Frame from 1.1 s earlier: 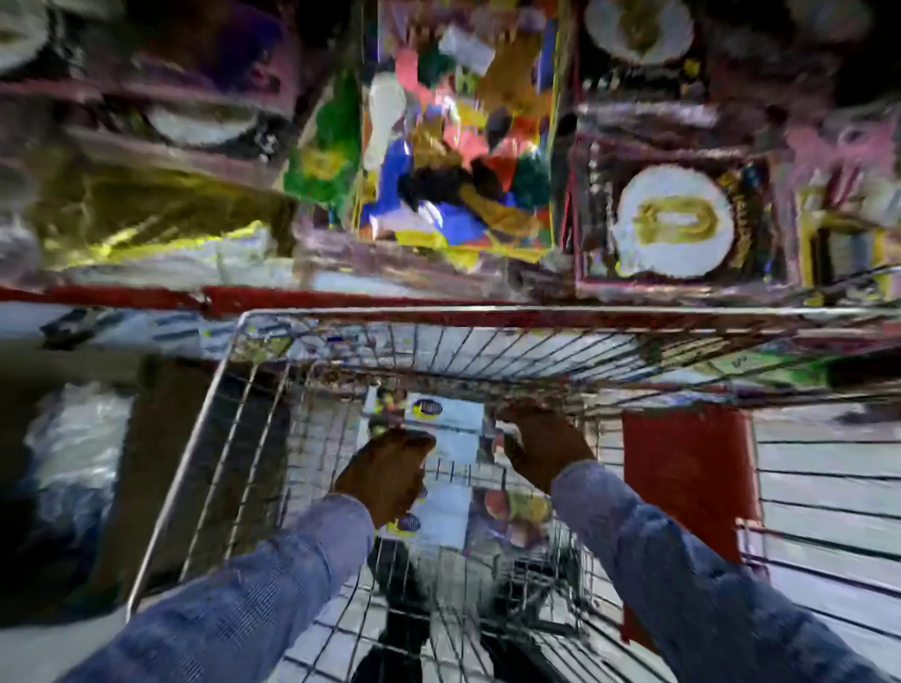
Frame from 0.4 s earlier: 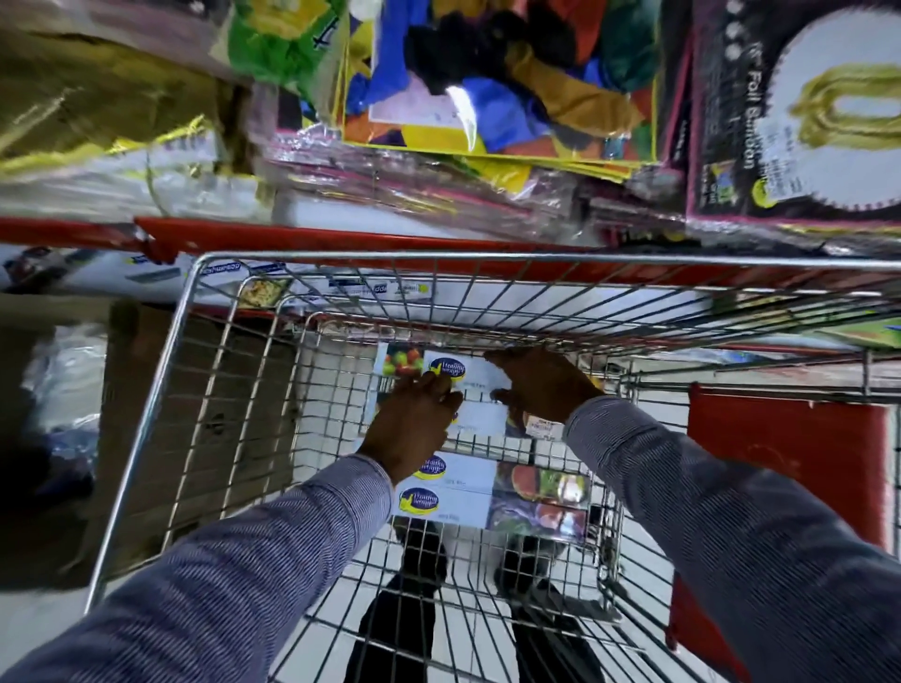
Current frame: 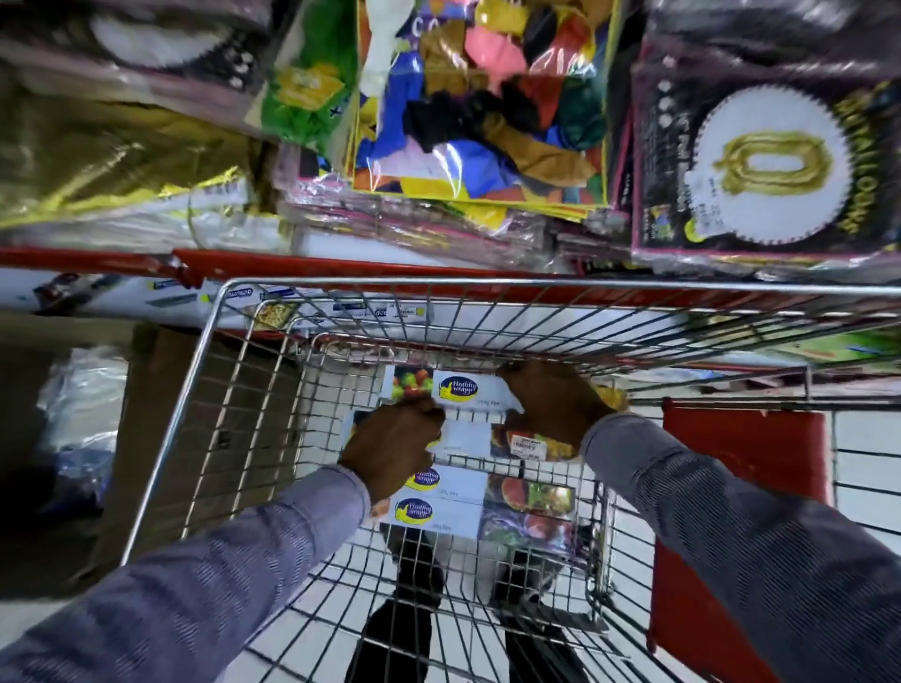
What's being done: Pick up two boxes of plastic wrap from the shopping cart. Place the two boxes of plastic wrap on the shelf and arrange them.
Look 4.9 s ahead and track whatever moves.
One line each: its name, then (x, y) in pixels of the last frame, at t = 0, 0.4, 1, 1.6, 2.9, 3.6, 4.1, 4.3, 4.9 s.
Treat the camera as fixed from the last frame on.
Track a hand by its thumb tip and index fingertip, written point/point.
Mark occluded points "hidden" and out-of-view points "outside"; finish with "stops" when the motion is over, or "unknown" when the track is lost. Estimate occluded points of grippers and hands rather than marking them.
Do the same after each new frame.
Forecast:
light blue plastic wrap box: (503, 393) (559, 346) hidden hidden hidden hidden hidden hidden hidden
light blue plastic wrap box: (462, 437) (495, 488) hidden hidden hidden hidden hidden hidden hidden
left hand: (426, 443)/(437, 418) (405, 575)/(442, 432) unknown
right hand: (505, 414)/(501, 372) (561, 406)/(556, 320) unknown

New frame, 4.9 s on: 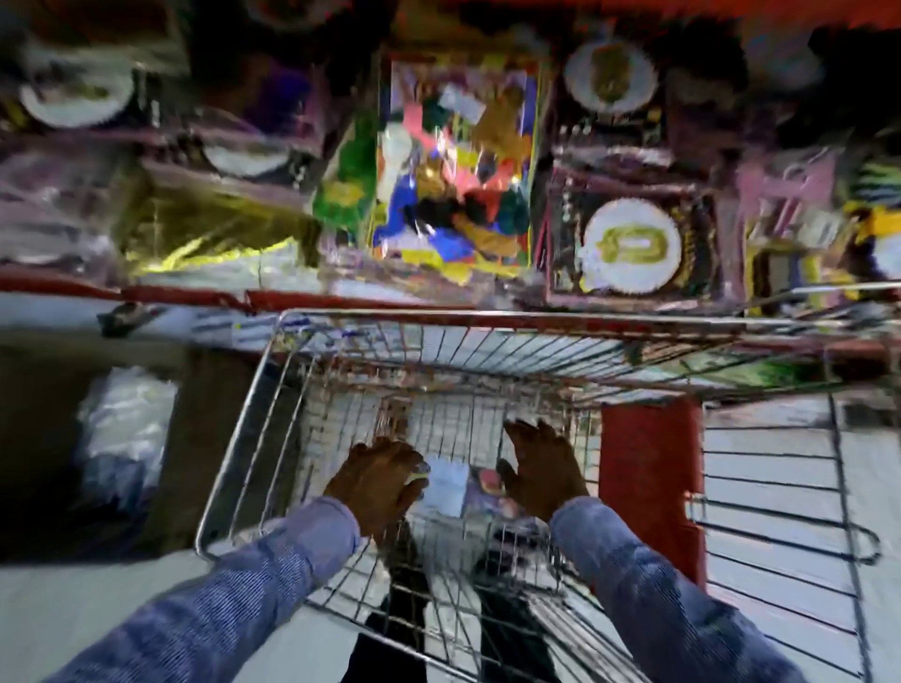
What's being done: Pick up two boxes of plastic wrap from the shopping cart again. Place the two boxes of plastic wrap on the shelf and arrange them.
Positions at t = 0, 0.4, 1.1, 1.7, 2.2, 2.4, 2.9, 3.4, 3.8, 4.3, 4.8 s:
light blue plastic wrap box: (453, 475) (450, 474) (461, 456) (489, 306) outside outside outside outside outside outside outside
light blue plastic wrap box: (450, 500) (442, 499) (442, 500) (442, 425) outside outside outside outside outside outside outside
left hand: (424, 479)/(426, 455) (405, 501)/(405, 509) (418, 489)/(431, 477) (410, 459)/(418, 398) (556, 53)/outside outside outside outside outside outside outside
right hand: (500, 461)/(508, 417) (471, 493)/(471, 474) (467, 465)/(462, 441) (503, 348)/(500, 302) outside outside outside outside outside outside outside

